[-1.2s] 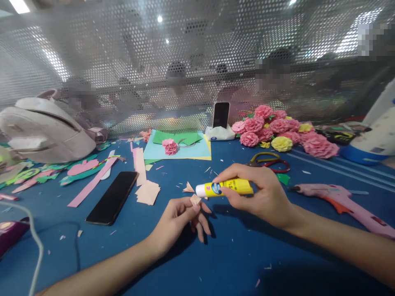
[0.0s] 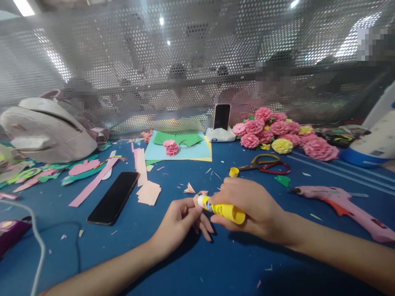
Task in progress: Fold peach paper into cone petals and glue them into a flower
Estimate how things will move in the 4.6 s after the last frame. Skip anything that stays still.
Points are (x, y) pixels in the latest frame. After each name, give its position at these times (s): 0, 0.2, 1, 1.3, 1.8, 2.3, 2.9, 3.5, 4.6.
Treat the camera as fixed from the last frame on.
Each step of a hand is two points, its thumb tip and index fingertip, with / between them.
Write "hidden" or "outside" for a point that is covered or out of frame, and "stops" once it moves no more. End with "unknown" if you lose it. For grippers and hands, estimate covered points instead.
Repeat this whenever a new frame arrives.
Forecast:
yellow glue stick: (221, 209) (219, 203) (222, 202) (222, 204) (220, 204) (222, 211) (225, 199) (219, 169) (222, 172)
cluster of glued peach paper petals: (197, 201) (198, 202) (197, 200) (196, 200) (196, 200) (195, 200) (196, 201) (197, 205) (180, 190)
left hand: (208, 203)/(210, 217) (207, 204)/(209, 219) (206, 202)/(207, 216) (206, 201)/(207, 217) (205, 201)/(207, 216) (206, 201)/(210, 214) (205, 201)/(208, 215) (206, 203)/(211, 214) (186, 188)/(192, 201)
right hand: (213, 216)/(213, 207) (210, 210)/(213, 204) (212, 210)/(213, 204) (211, 212)/(212, 205) (210, 215)/(211, 206) (215, 220)/(213, 208) (215, 205)/(215, 200) (216, 173)/(210, 162) (209, 194)/(205, 187)

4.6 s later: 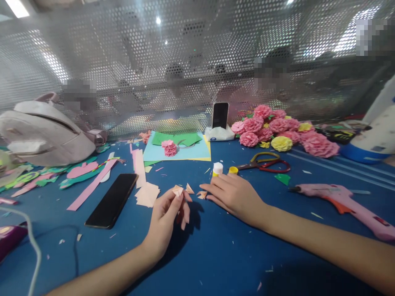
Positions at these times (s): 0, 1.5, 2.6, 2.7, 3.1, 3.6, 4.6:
cluster of glued peach paper petals: (178, 192) (214, 227) (208, 222) (211, 226) (209, 221) (211, 223) (212, 226)
peach paper cone petal: (202, 195) (206, 201) (206, 205) stops
left hand: (184, 189)/(190, 202) (217, 225)/(230, 228) (212, 222)/(222, 229) (214, 224)/(224, 229) (213, 221)/(217, 236) (213, 221)/(216, 238) (214, 222)/(219, 236)
right hand: (208, 195)/(203, 188) (207, 198)/(212, 199) (205, 206)/(211, 208) (205, 207)/(213, 209) (207, 205)/(208, 204) (212, 212)/(212, 214) (204, 206)/(214, 210)

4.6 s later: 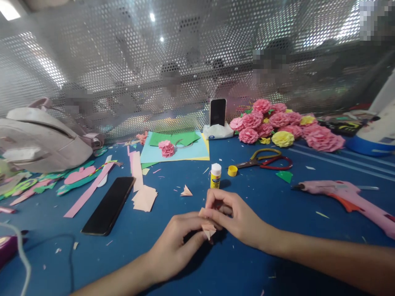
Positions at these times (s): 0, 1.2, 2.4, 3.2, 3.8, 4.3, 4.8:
cluster of glued peach paper petals: (209, 232) (199, 228) (197, 223) (199, 228) (199, 228) (196, 224) (194, 223)
peach paper cone petal: (203, 213) (203, 215) (206, 226) (209, 228) (212, 231) (206, 224) (207, 228)
left hand: (211, 228)/(217, 242) (203, 228)/(206, 244) (203, 225)/(200, 249) (206, 231)/(200, 256) (206, 229)/(205, 253) (203, 226)/(199, 249) (202, 225)/(196, 248)
right hand: (200, 211)/(211, 214) (204, 212)/(204, 215) (209, 229)/(208, 224) (204, 232)/(206, 226) (205, 227)/(214, 233) (206, 233)/(211, 232) (206, 227)/(213, 238)

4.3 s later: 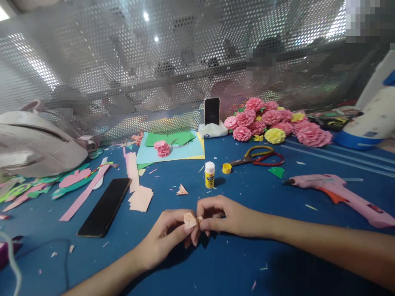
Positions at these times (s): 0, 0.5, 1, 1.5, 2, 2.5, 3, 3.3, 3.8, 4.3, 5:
cluster of glued peach paper petals: (189, 220) (188, 219) (190, 225) (192, 225) (189, 217) (186, 213) (187, 212) (189, 211) (185, 205) (187, 210) (188, 212)
peach paper cone petal: (200, 220) (201, 224) (203, 230) (203, 230) (203, 225) (200, 228) (196, 236) (198, 236) (203, 214) (197, 217) (196, 217)
left hand: (195, 222)/(193, 245) (194, 221)/(190, 243) (198, 226)/(191, 249) (198, 227)/(191, 250) (195, 219)/(192, 239) (189, 216)/(186, 232) (191, 216)/(186, 232) (193, 216)/(191, 230) (190, 205)/(194, 217) (186, 209)/(194, 213) (188, 212)/(196, 212)
right hand: (199, 229)/(204, 228) (199, 222)/(206, 233) (199, 226)/(207, 234) (198, 226)/(208, 235) (197, 219)/(210, 231) (199, 227)/(200, 223) (197, 233)/(200, 228) (198, 238)/(197, 233) (200, 217)/(202, 219) (198, 221)/(204, 218) (196, 221)/(204, 219)

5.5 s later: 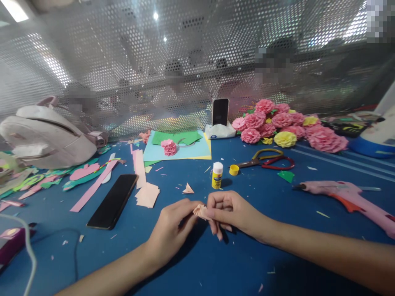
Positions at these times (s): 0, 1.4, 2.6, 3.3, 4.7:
cluster of glued peach paper petals: (199, 210) (201, 205) (203, 217) (201, 212) (206, 221)
left hand: (199, 213)/(206, 213) (209, 208)/(219, 227) (204, 219)/(207, 233) (210, 218)/(207, 231) (210, 224)/(209, 247)
right hand: (203, 214)/(212, 219) (200, 207)/(211, 209) (209, 215)/(207, 216) (205, 212)/(208, 212) (203, 225)/(192, 222)

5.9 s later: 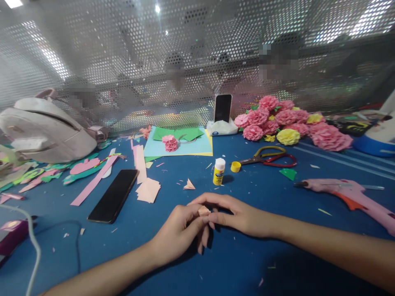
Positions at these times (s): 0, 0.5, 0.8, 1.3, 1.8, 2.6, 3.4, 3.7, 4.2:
cluster of glued peach paper petals: (204, 210) (201, 206) (200, 207) (201, 208) (203, 211) (205, 214) (197, 202) (197, 201) (195, 199)
left hand: (211, 212)/(209, 231) (209, 208)/(208, 223) (210, 209)/(208, 225) (209, 210)/(207, 226) (204, 212)/(207, 222) (204, 213)/(206, 227) (207, 205)/(203, 219) (206, 204)/(203, 218) (203, 201)/(202, 214)
right hand: (206, 218)/(192, 208) (212, 217)/(209, 198) (211, 215)/(209, 198) (208, 215)/(210, 196) (209, 213)/(209, 199) (205, 217)/(207, 203) (205, 210)/(205, 196) stops

